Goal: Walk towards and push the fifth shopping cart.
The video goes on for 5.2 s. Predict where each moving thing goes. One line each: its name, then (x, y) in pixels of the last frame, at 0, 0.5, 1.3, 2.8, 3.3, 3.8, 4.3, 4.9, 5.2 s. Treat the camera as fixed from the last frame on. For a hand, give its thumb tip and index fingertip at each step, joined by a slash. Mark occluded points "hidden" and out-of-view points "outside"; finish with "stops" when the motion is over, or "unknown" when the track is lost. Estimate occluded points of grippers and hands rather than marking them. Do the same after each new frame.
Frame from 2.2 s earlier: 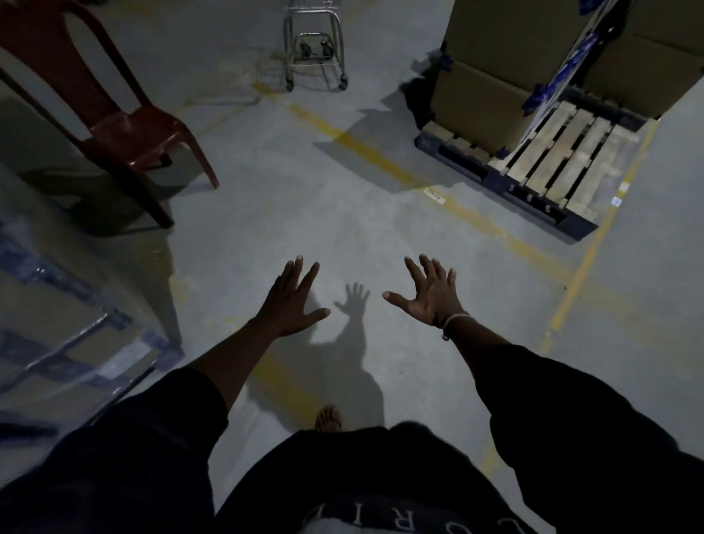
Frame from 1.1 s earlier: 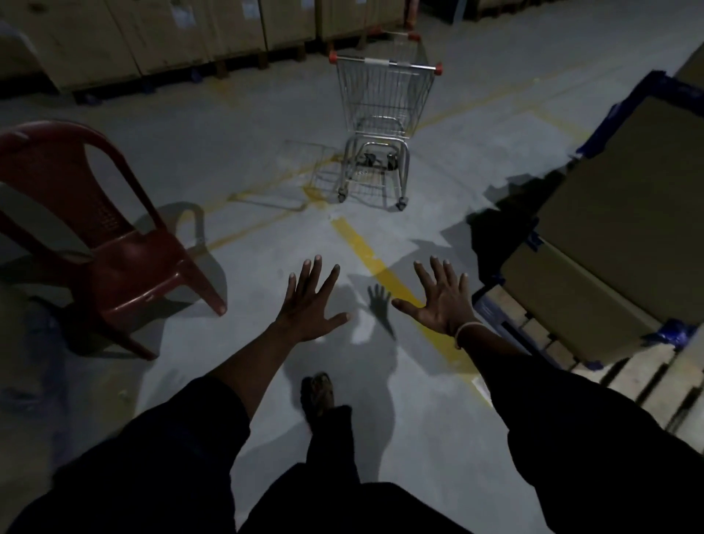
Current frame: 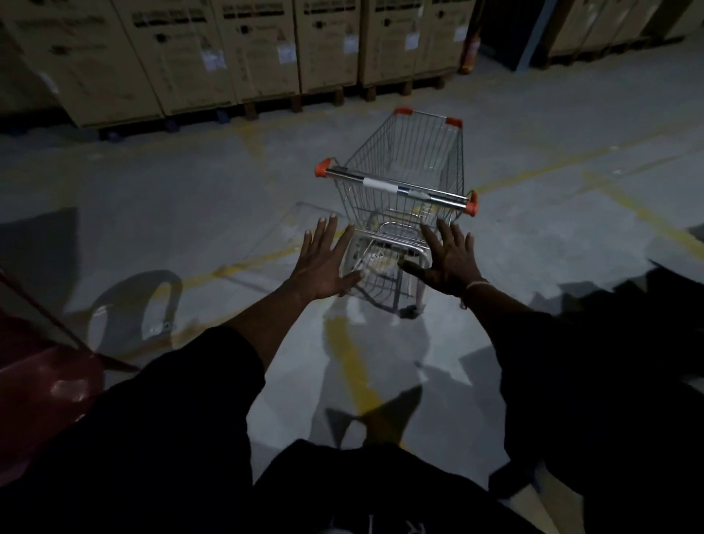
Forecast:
wire shopping cart with orange corners: (400, 196) (400, 196) (412, 159) (282, 364) outside outside hidden hidden hidden
left hand: (362, 273)/(347, 226) (382, 191)/(372, 165) (393, 197)/(367, 198) (299, 459)/(246, 467) outside outside unknown
right hand: (403, 261)/(424, 227) (402, 189)/(418, 172) (404, 202)/(428, 206) (319, 453)/(349, 414) outside outside unknown

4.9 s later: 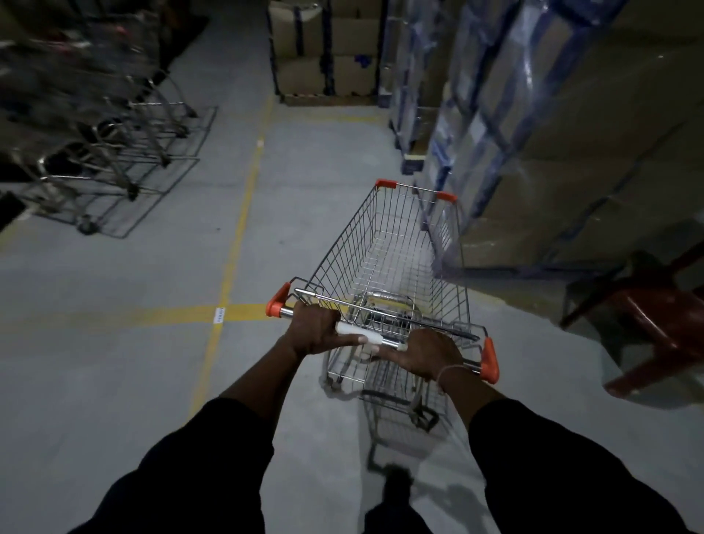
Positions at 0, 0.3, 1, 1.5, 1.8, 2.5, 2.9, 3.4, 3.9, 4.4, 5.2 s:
wire shopping cart with orange corners: (392, 286) (324, 247) (188, 169) (82, 146) (27, 138) outside outside outside outside outside outside
left hand: (362, 340)/(322, 332) (301, 298)/(264, 298) (181, 212)/(154, 225) (75, 174)/(58, 197) (25, 168)/(8, 190) outside outside outside outside outside outside
right hand: (368, 349)/(412, 359) (306, 299)/(348, 305) (187, 210)/(226, 211) (87, 179)/(129, 181) (38, 170)/(83, 172) outside/(4, 139) outside outside outside outside outside

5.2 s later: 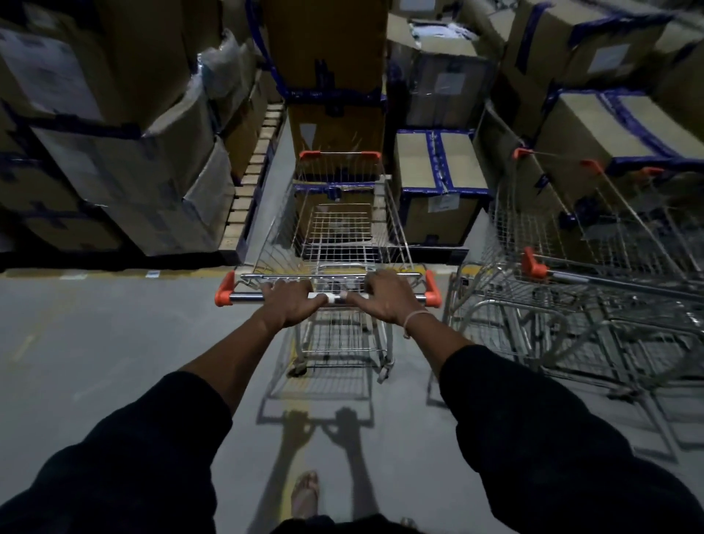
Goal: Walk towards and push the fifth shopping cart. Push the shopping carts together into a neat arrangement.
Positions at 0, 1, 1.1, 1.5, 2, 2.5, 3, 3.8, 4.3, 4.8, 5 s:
wire shopping cart with orange corners: (577, 255) (581, 258) (583, 259) (581, 251) (564, 254) (513, 254) (483, 248) (488, 253) stops
left hand: (329, 294)/(310, 301) (458, 278)/(423, 271) (460, 279)/(424, 269) (458, 275)/(430, 271) (461, 271)/(431, 268) (439, 269)/(430, 265) (435, 269)/(424, 279) (430, 272)/(421, 281) (457, 284)/(434, 274) (585, 312)/(558, 302) (645, 314)/(613, 300)
right hand: (341, 293)/(372, 299) (495, 265)/(514, 255) (510, 263)/(531, 254) (526, 263)/(529, 257) (497, 265)/(506, 261) (469, 266)/(474, 293) (451, 271)/(454, 287) (444, 268)/(444, 283) (462, 278)/(463, 274) (614, 282)/(611, 273) (668, 282)/(663, 271)

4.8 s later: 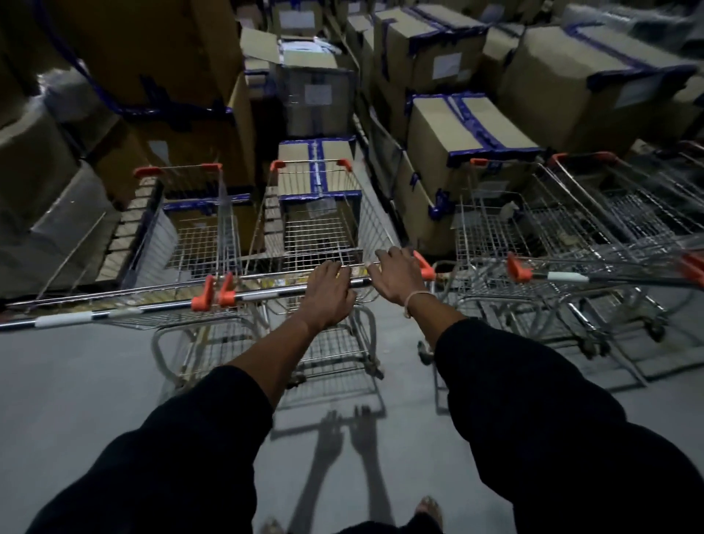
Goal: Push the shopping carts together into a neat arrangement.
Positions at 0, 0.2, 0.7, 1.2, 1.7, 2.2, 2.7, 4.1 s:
wire shopping cart with orange corners: (528, 248) (528, 248) (541, 246) (526, 252) (506, 256) (471, 248) (469, 247) (454, 242)
left hand: (351, 295)/(340, 288) (402, 289)/(389, 280) (447, 268)/(421, 251) (438, 267)/(415, 251) (440, 269)/(416, 255) (441, 267)/(415, 252) (432, 263)/(417, 251) (433, 267)/(416, 246)
right hand: (371, 264)/(379, 255) (421, 257)/(426, 248) (494, 262)/(512, 246) (488, 266)/(495, 265) (458, 266)/(466, 272) (440, 259)/(443, 261) (433, 257)/(433, 263) (429, 248)/(428, 265)

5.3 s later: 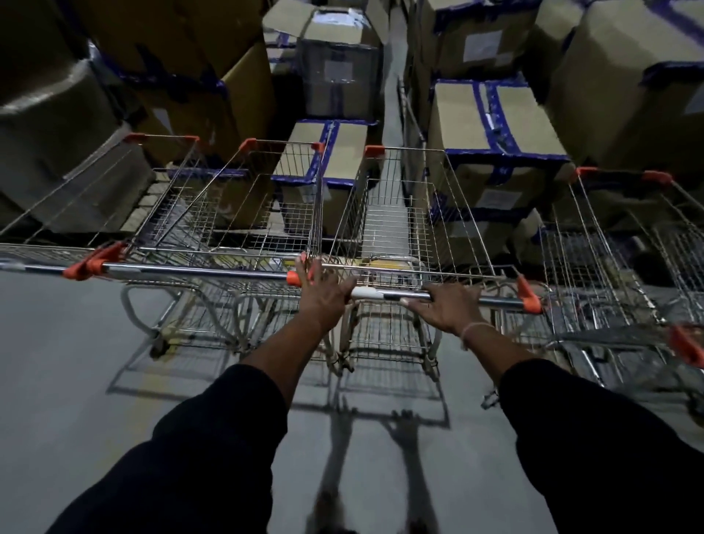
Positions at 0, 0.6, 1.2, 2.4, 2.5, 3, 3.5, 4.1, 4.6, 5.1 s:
wire shopping cart with orange corners: (401, 248) (404, 250) (404, 250) (404, 250) (404, 250) (404, 250) (399, 249) (391, 261) (388, 260) (385, 251)
wire shopping cart with orange corners: (638, 281) (638, 281) (638, 281) (606, 292) (598, 289) (572, 276) (575, 272) (575, 277) (573, 276) (556, 273)
left hand: (349, 296)/(353, 270) (427, 307)/(413, 276) (674, 333)/(648, 300) (665, 349)/(625, 326) (655, 346)/(621, 327) (616, 333)/(583, 316) (601, 325)/(550, 288) (596, 333)/(542, 300) (590, 335)/(547, 299) outside/(679, 316)
right hand: (399, 297)/(422, 286) (431, 293)/(447, 270) (671, 304)/(679, 289) (662, 333)/(684, 362) (657, 331)/(675, 359) (626, 314)/(647, 342) (596, 302)/(603, 324) (590, 318)/(601, 338) (589, 314)/(589, 334) outside

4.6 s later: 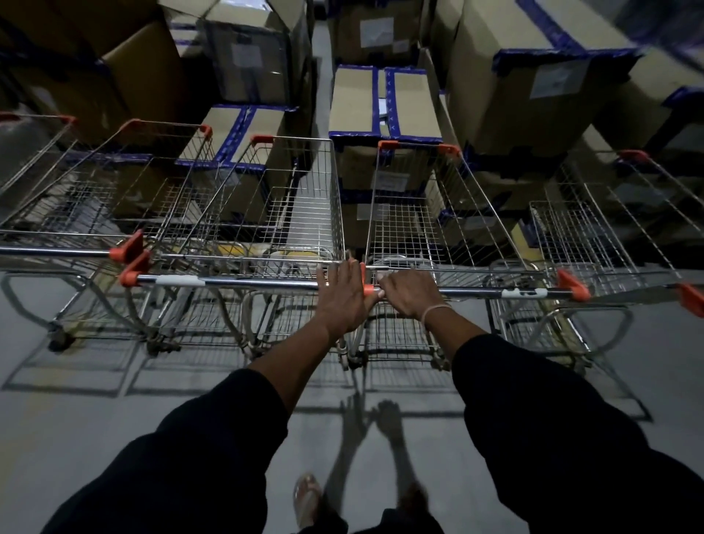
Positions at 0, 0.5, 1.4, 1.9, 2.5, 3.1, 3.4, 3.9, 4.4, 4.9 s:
wire shopping cart with orange corners: (621, 248) (621, 248) (621, 248) (636, 249) (636, 259) (595, 252) (592, 249) (604, 251) (610, 252) (610, 252)
left hand: (381, 291)/(356, 262) (481, 304)/(459, 272) (698, 310)/(684, 277) outside outside/(687, 302) (661, 306)/(631, 290) (655, 305)/(624, 289) (636, 304)/(610, 282) (604, 302)/(580, 270) (557, 322)/(534, 286)
right hand: (382, 272)/(394, 292) (500, 293)/(504, 281) (688, 319)/(699, 286) outside outside (689, 306)/(682, 305) (693, 301)/(675, 296) (684, 298)/(668, 293) (613, 302)/(602, 279) (588, 309)/(586, 276)

